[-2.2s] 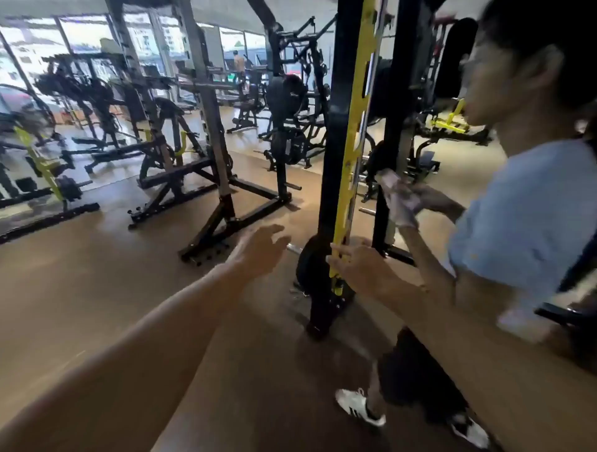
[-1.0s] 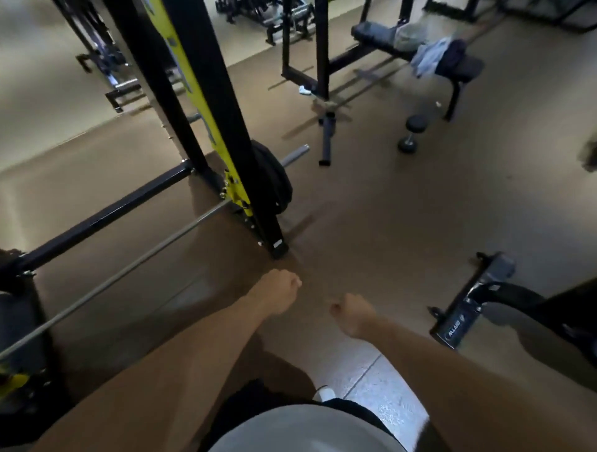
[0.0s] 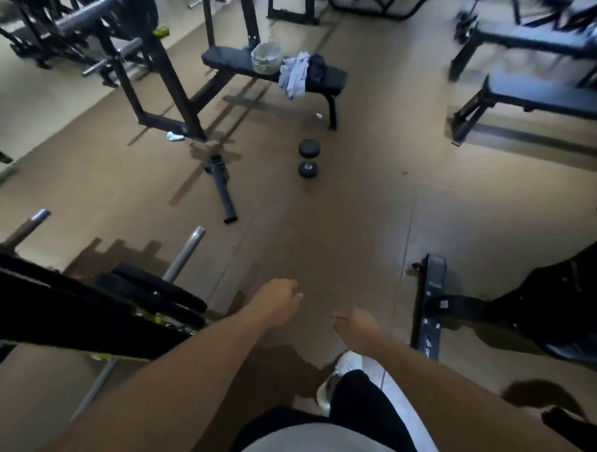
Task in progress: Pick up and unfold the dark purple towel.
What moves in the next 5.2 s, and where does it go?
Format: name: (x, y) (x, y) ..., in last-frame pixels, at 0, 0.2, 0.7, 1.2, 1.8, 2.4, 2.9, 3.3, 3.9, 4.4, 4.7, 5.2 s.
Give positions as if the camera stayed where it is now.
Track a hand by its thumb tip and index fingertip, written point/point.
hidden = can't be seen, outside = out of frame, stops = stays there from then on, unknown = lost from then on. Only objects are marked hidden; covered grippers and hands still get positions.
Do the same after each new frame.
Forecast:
left hand: (300, 293)/(293, 288) (323, 243)/(313, 242) (342, 166)/(335, 170) (322, 117)/(320, 126) (325, 65)/(323, 71) (297, 47)/(296, 54) (299, 40)/(298, 33) (306, 29)/(305, 35) (297, 41)/(293, 46) (297, 58)/(294, 62) (298, 66)/(297, 68) (299, 68)/(298, 66)
right hand: (337, 323)/(335, 335) (354, 267)/(354, 276) (367, 186)/(367, 195) (357, 120)/(355, 129) (352, 67)/(351, 78) (320, 47)/(320, 55) (318, 34)/(317, 42) (323, 30)/(324, 37) (308, 45)/(309, 51) (306, 56)/(303, 59) (304, 66)/(301, 66) (308, 65)/(303, 64)

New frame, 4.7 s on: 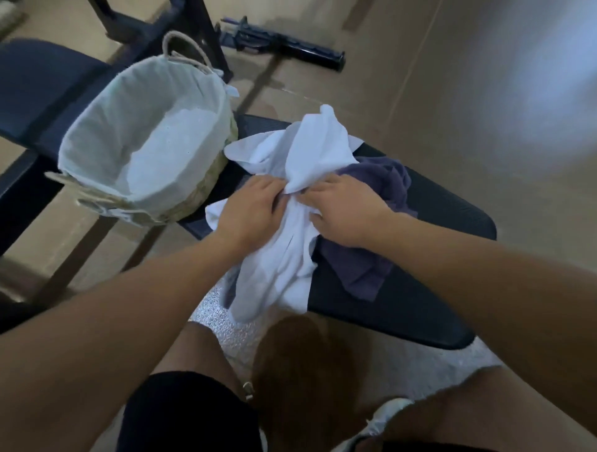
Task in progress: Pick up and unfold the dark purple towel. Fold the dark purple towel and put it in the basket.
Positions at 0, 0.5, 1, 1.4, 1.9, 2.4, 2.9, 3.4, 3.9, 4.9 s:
dark purple towel: (373, 219) (373, 219) (373, 219) (373, 219) (373, 219) (365, 212) (312, 241) (340, 291) (302, 267) (313, 264)
left hand: (283, 196)/(282, 189) (283, 221)/(281, 201) (291, 275)/(289, 245) (292, 237)/(288, 209) (292, 219)/(298, 207) (283, 195)/(268, 170) (274, 194)/(291, 207) (268, 223)/(275, 225) (262, 210)/(281, 223) (277, 260)/(251, 253)
right hand: (309, 207)/(295, 193) (323, 232)/(303, 214) (330, 276)/(311, 244) (329, 224)/(316, 204) (333, 192)/(330, 162) (395, 151)/(406, 156) (334, 198)/(327, 189) (341, 223)/(328, 227) (321, 233)/(324, 216) (386, 185)/(395, 187)

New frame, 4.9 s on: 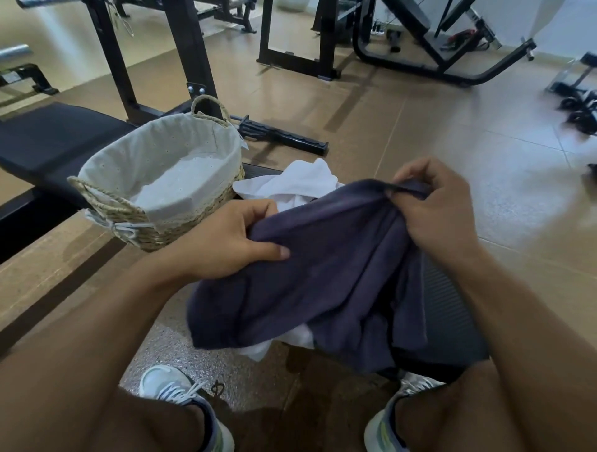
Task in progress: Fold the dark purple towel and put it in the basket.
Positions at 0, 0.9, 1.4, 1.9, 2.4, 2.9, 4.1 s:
dark purple towel: (322, 270) (323, 269) (329, 277) (308, 282) (312, 291) stops
left hand: (290, 254)/(266, 242) (269, 221)/(246, 219) (309, 226)/(309, 228) (291, 210)/(298, 217) (297, 205)/(292, 212) (300, 211)/(303, 215) (315, 235)/(320, 220)
right hand: (387, 191)/(397, 183) (380, 247)/(398, 248) (365, 188)/(348, 210) (309, 248)/(307, 191) (332, 227)/(337, 221) (314, 226)/(313, 226) (312, 228)/(320, 217)

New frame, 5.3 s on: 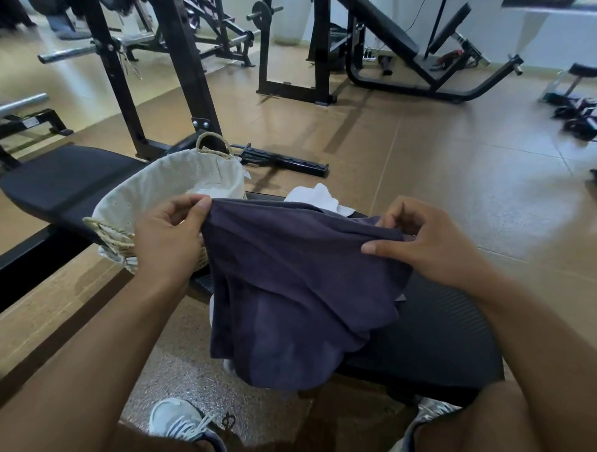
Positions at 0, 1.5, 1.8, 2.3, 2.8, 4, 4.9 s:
dark purple towel: (298, 284) (295, 284) (309, 314) (322, 323) (319, 303) (330, 307) (326, 259)
left hand: (204, 197)/(207, 197) (164, 176)/(167, 188) (32, 220)/(72, 230) (207, 195)/(196, 197) (236, 211)/(229, 213) (268, 277)/(266, 274) (242, 218)/(244, 228)
right hand: (362, 249)/(389, 236) (434, 180)/(443, 180) outside/(560, 176) (426, 190)/(457, 193) (382, 202)/(393, 206) (354, 208)/(358, 205) (436, 168)/(436, 173)

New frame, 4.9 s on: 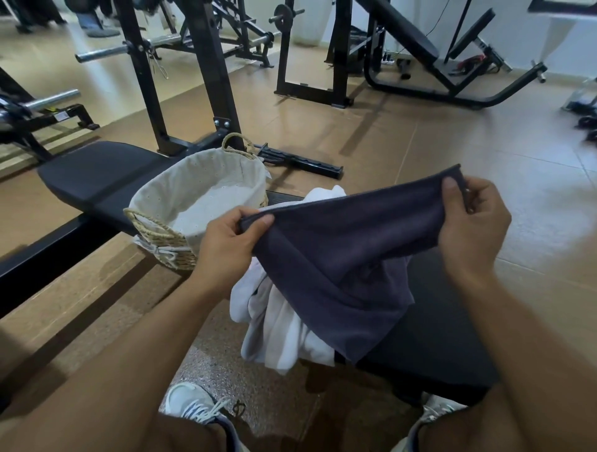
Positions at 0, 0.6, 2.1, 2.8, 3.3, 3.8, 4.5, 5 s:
dark purple towel: (345, 256) (333, 268) (323, 293) (322, 267) (325, 269) (335, 290) (348, 291) (335, 284)
left hand: (268, 215)/(269, 224) (257, 209)/(237, 245) (314, 248)/(307, 250) (246, 211)/(250, 214) (258, 217)/(266, 227) (332, 236)/(329, 234) (322, 238)/(319, 239) (283, 225)/(281, 229)
right hand: (454, 176)/(453, 181) (406, 197)/(406, 202) (337, 275)/(344, 264) (415, 227)/(410, 231) (431, 211)/(423, 224) (343, 238)/(355, 252) (392, 253)/(387, 242) (393, 272)/(409, 279)

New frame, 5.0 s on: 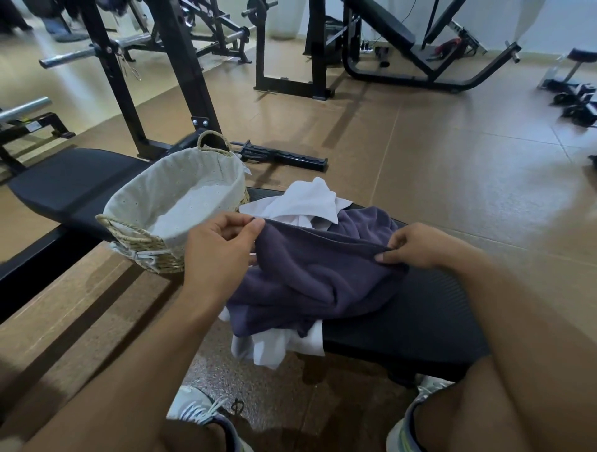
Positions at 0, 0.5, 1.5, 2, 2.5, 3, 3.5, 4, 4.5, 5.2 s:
dark purple towel: (317, 275) (314, 268) (306, 289) (314, 285) (321, 290) (315, 290) (288, 282) (329, 341) (285, 369) (379, 275)
left hand: (259, 219)/(257, 223) (227, 213)/(232, 221) (297, 229)/(296, 234) (304, 232)/(306, 243) (322, 252)/(310, 246) (308, 246)/(297, 248) (270, 202)/(256, 206) (243, 208)/(227, 205) (315, 243)/(291, 234) (327, 324)/(334, 304)
right hand: (376, 259)/(392, 264) (386, 213)/(383, 257) (324, 261)/(318, 257) (320, 244)/(320, 246) (320, 249)/(323, 245) (334, 270)/(340, 252) (344, 250)/(363, 230) (428, 208)/(424, 165) (316, 296)/(323, 260) (383, 162)/(382, 184)

